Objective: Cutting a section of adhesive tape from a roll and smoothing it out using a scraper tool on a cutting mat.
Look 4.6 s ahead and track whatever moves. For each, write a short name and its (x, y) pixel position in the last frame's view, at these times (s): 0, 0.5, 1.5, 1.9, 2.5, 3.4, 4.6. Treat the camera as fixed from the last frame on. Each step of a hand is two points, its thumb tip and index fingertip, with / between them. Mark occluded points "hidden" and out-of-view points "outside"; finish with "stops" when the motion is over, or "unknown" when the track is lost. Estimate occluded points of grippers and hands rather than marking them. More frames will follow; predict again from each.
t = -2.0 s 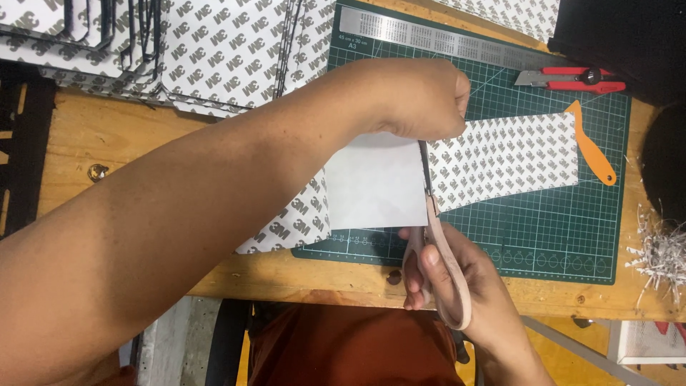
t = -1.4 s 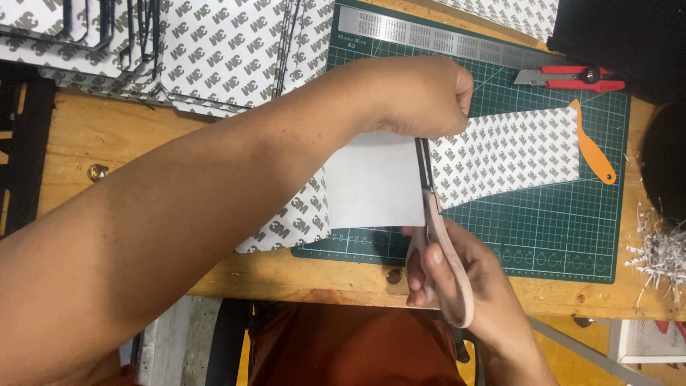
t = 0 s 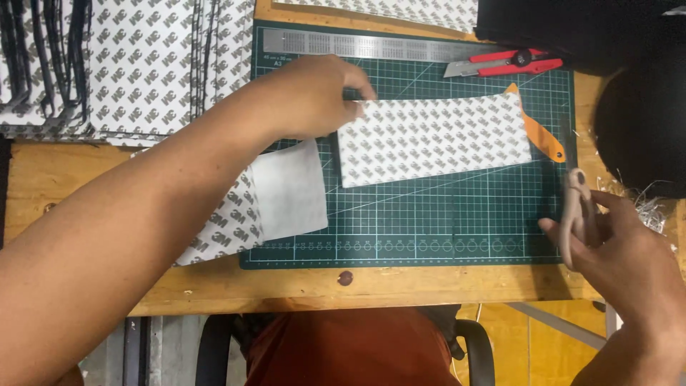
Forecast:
beige-handled scissors: (577, 191) (564, 180) (573, 177) stops
roll of 3M adhesive tape: (227, 220) (227, 220) (227, 220) (188, 210) (154, 216) (179, 201) (169, 207)
rectangular strip of 3M tape: (434, 139) (433, 139) (440, 138) (440, 138) (440, 138) (431, 137) (429, 177)
left hand: (360, 108)/(371, 102) (341, 91)/(352, 105) (201, 293)/(72, 192) (160, 245)/(107, 213) (154, 270)/(141, 214) (241, 245)/(221, 214) (400, 253)/(369, 187)
right hand: (545, 230)/(589, 202) (561, 220)/(578, 196) (464, 237)/(482, 195) (462, 223)/(477, 188) (510, 203)/(528, 173) (510, 165)/(534, 133) (509, 216)/(525, 166)

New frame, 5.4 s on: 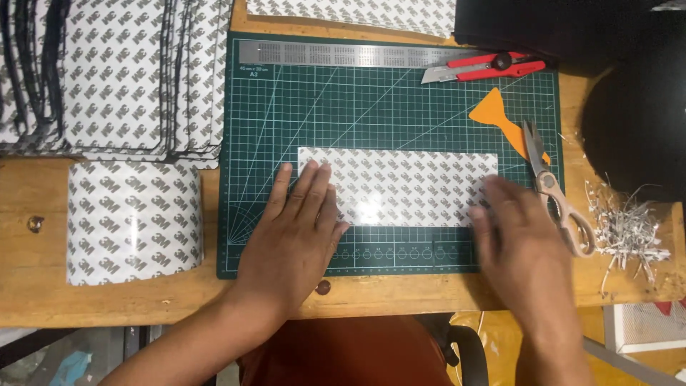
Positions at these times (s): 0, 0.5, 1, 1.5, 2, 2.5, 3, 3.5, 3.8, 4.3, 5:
rectangular strip of 3M tape: (398, 188) (397, 188) (395, 186) (397, 185) (398, 184) (397, 185) (394, 186) (380, 177) (382, 179) stops
orange plastic scraper: (506, 124) (506, 124) (499, 126) (434, 130) (312, 165) (360, 170) (468, 198) (467, 193) (487, 227) (377, 189) (494, 115)
left hand: (347, 226)/(330, 188) (364, 248)/(359, 206) (369, 257)/(357, 208) (368, 263)/(355, 206) (377, 269)/(344, 218) (377, 270)/(349, 207) (373, 268)/(355, 211) (368, 255)/(342, 202) (366, 253)/(342, 201) (364, 248)/(342, 207) (358, 247)/(344, 205)
right hand: (477, 212)/(486, 179) (510, 152)/(514, 127) (506, 142)/(520, 129) (474, 156)/(466, 127) (346, 187)/(338, 158) (388, 200)/(381, 167) (468, 232)/(472, 202) (472, 227)/(473, 195) (496, 264)/(497, 229) (396, 219)/(390, 184) (485, 158)/(516, 122)

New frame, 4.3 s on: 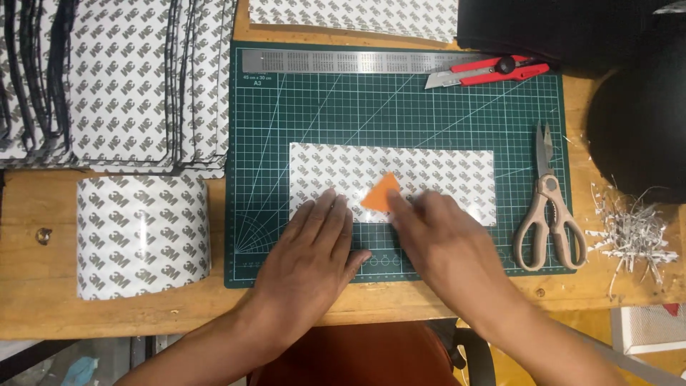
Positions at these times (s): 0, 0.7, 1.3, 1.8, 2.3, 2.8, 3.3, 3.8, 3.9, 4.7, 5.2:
rectangular strip of 3M tape: (392, 184) (392, 184) (406, 188) (360, 204) (361, 204) (369, 215) (373, 204) (364, 197) (393, 195) (382, 223) (383, 221)
orange plastic scraper: (384, 196) (500, 119) (500, 119) (500, 119) (500, 119) (500, 119) (500, 119) (500, 119) (500, 119) (500, 119) (486, 129)
left hand: (371, 254)/(348, 213) (365, 253)/(351, 212) (365, 251)/(350, 215) (315, 225)/(322, 200) (303, 203)/(288, 231) (265, 187)/(276, 236) (254, 187)/(293, 242) (271, 224)/(333, 188) (348, 278)/(346, 190) (371, 279)/(365, 227) (383, 277)/(371, 233)
right hand: (403, 225)/(397, 191) (491, 164)/(522, 127) (498, 204)/(507, 192) (449, 293)/(449, 287) (468, 282)/(489, 221) (481, 256)/(484, 223) (486, 238)/(486, 225) (440, 268)/(431, 240) (463, 274)/(443, 258) (512, 161)/(531, 136) (503, 158)/(523, 130)

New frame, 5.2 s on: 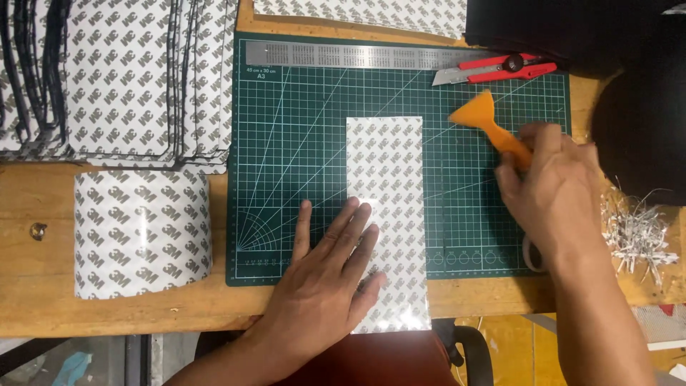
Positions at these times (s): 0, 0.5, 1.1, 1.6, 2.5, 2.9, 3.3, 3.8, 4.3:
rectangular strip of 3M tape: (387, 221) (387, 222) (385, 224) (384, 225) (382, 225) (383, 225) (383, 225) (384, 224) (355, 212)
orange plastic scraper: (493, 130) (409, 195) (407, 140) (402, 137) (352, 145) (355, 139) (360, 141) (409, 181) (394, 222)
left hand: (386, 278)/(375, 233) (386, 277)/(375, 234) (386, 279)/(375, 235) (386, 280)/(375, 233) (382, 278)/(376, 237) (384, 277)/(373, 237) (383, 277)/(371, 239) (386, 280)/(373, 229) (385, 268)/(363, 220)
right hand: (508, 159)/(530, 131) (423, 243)/(422, 198) (402, 175)/(414, 139) (396, 169)/(409, 138) (359, 180)/(370, 145) (362, 175)/(375, 141) (366, 177)/(381, 141) (433, 218)/(432, 191) (427, 262)/(416, 217)

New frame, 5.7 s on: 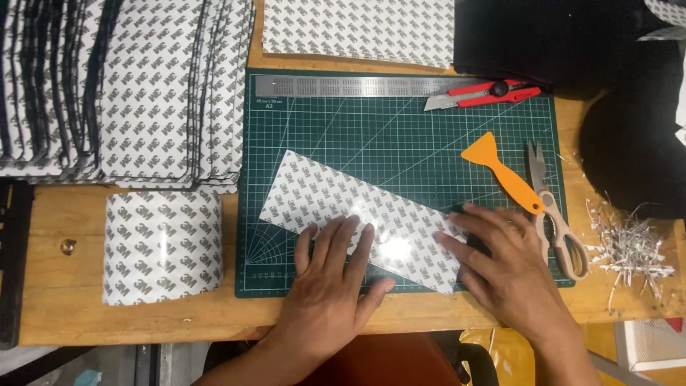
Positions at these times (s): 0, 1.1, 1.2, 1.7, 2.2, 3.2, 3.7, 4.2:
rectangular strip of 3M tape: (364, 223) (390, 213) (389, 211) (396, 214) (404, 201) (360, 14) (344, 29) (344, 29)
left hand: (391, 283)/(369, 230) (298, 241)/(297, 226) (296, 242)/(292, 256) (276, 242)/(293, 273) (276, 250)/(299, 231) (332, 298)/(346, 269) (354, 312)/(368, 281) (418, 267)/(393, 260)
right hand: (457, 265)/(439, 234) (497, 241)/(497, 228) (496, 236)/(496, 224) (501, 229)/(505, 220) (512, 205)/(518, 191) (453, 24)/(459, 14) (431, 30)/(453, 10) (342, 57)/(350, 30)

